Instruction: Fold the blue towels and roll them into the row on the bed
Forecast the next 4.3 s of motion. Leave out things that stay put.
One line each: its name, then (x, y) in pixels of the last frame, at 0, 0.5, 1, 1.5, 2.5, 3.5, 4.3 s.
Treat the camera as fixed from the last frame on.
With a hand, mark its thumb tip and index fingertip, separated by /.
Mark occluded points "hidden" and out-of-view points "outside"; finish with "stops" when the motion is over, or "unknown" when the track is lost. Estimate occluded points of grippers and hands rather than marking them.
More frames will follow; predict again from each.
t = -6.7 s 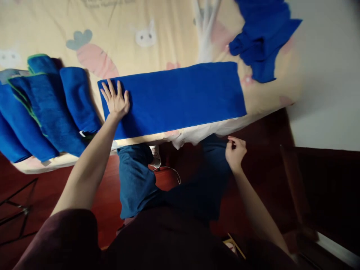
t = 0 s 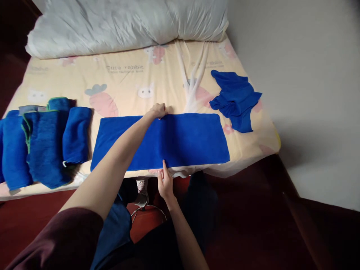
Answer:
blue microfiber towel: (162, 141) (163, 142) (160, 152) (143, 150) (100, 191) (85, 179) (130, 150)
left hand: (166, 113)/(165, 111) (165, 114)/(167, 111) (157, 85)/(158, 83) unknown
right hand: (159, 172)/(163, 161) (163, 174)/(164, 162) (197, 185)/(195, 172) unknown

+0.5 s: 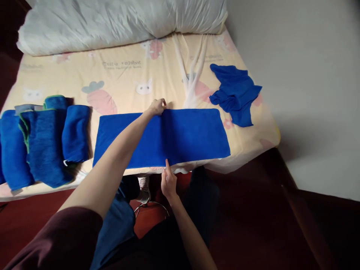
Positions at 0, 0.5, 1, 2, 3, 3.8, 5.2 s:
blue microfiber towel: (163, 138) (161, 149) (142, 149) (97, 192) (84, 178) (130, 147) (134, 145)
left hand: (165, 110)/(166, 107) (157, 78)/(157, 76) unknown
right hand: (164, 170)/(165, 158) (200, 179)/(197, 166) unknown

